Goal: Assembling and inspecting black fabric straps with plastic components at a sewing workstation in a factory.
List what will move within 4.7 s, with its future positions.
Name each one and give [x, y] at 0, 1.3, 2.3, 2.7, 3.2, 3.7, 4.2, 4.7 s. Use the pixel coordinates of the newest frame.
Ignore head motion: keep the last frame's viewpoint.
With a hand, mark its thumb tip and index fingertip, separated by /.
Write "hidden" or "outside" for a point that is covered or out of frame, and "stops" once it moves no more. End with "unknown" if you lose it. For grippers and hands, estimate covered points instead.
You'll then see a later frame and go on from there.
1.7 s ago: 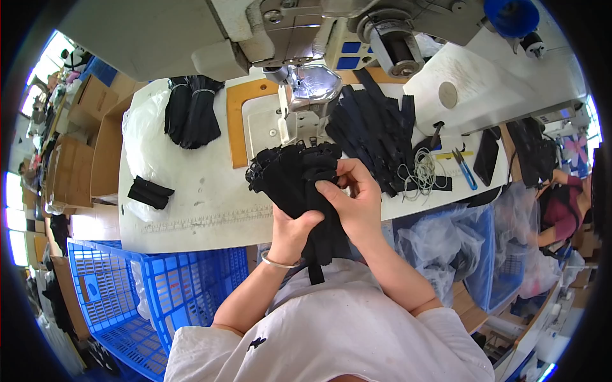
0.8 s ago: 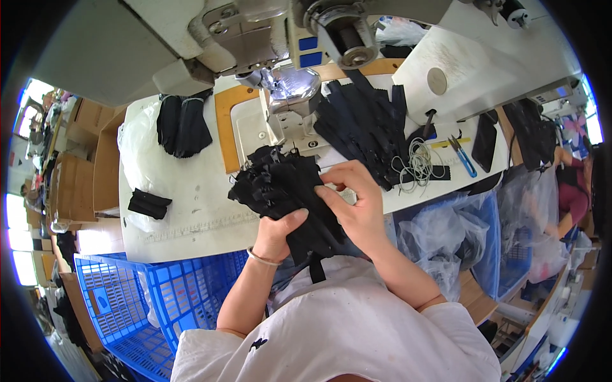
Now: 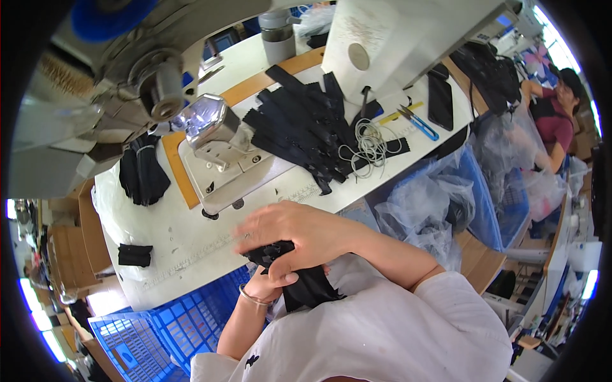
bundle of black zippers: [295, 275] [307, 264] [301, 245] [300, 249] [275, 224] [288, 236] [263, 223] [265, 259]
white elastic band: hidden [402, 105] hidden hidden hidden [288, 185] hidden hidden
tangle of white elastic bands: [369, 145] [390, 112] stops
left hand: [294, 282]/[311, 251] [296, 287]/[333, 259] [316, 272]/[328, 249] [314, 278]/[329, 252] [265, 219]/[290, 202] [256, 212]/[291, 195] [278, 216]/[278, 189] [271, 273]/[295, 239]
right hand: [268, 268]/[248, 248] [407, 105]/[404, 97] [327, 151]/[316, 140] [295, 184]/[288, 176] [308, 257]/[293, 236] [289, 231]/[277, 209] [263, 196]/[252, 174] [257, 236]/[240, 214]

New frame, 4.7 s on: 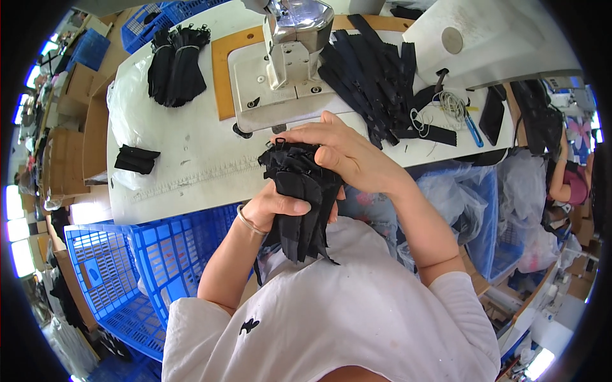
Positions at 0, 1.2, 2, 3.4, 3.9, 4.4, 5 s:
bundle of black zippers: [302, 194] [280, 192] [308, 187] [267, 149] [234, 154] [280, 149] [160, 49]
white elastic band: hidden hidden hidden [281, 137] [294, 116] hidden hidden
left hand: [304, 212]/[336, 183] [241, 174]/[309, 154] [302, 221]/[338, 191] [274, 146]/[275, 119] [235, 143]/[246, 109] [272, 162]/[265, 140] [174, 47]/[142, 44]
right hand: [316, 160]/[284, 137] [317, 159]/[297, 124] [339, 130]/[293, 124] [327, 189]/[302, 170] [365, 115]/[363, 122] [299, 244]/[277, 158] [305, 155]/[296, 140]

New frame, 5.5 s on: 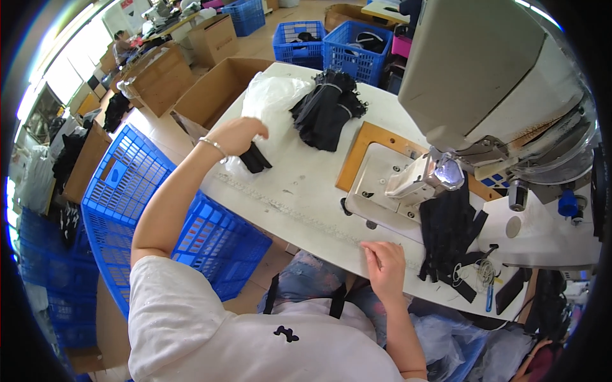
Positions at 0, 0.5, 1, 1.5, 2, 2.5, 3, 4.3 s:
stack of black fabric pieces: [253, 158] [252, 155] [248, 125] [354, 221] [383, 244] stops
single black zipper: [461, 287] [461, 287] [461, 287] [461, 287] [461, 287] [461, 287] [458, 281] [482, 290]
left hand: [250, 137]/[264, 135] [238, 158]/[251, 148] [244, 140]/[249, 127] [336, 227]/[359, 214] [367, 248]/[390, 248] [362, 284]/[382, 269] [364, 275]/[379, 270] [442, 274]/[455, 265]
right hand: [369, 251]/[367, 246] [368, 253]/[367, 248] [368, 251]/[366, 247] [383, 246]/[394, 227] [458, 282]/[466, 277] [475, 274]/[475, 274] [460, 279]/[470, 273] [478, 294]/[483, 293]

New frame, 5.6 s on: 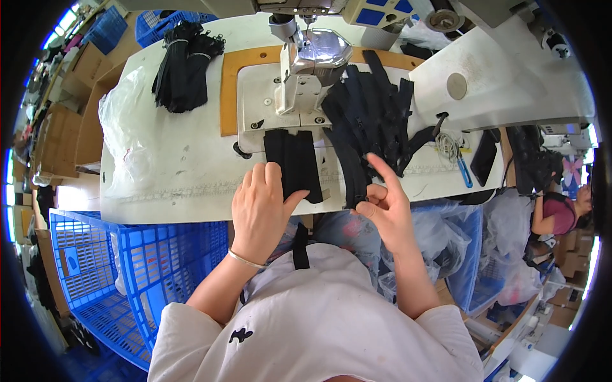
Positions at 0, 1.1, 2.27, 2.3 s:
stack of black fabric pieces: [293, 166] [300, 178] stops
single black zipper: [351, 168] [319, 157] [277, 128] [278, 124]
left hand: [300, 190]/[278, 179] [273, 175]/[267, 162] [272, 168]/[277, 166] [273, 168]/[280, 166]
right hand: [361, 203]/[357, 182] [332, 192]/[337, 190] [303, 194]/[308, 187] [301, 187]/[306, 181]

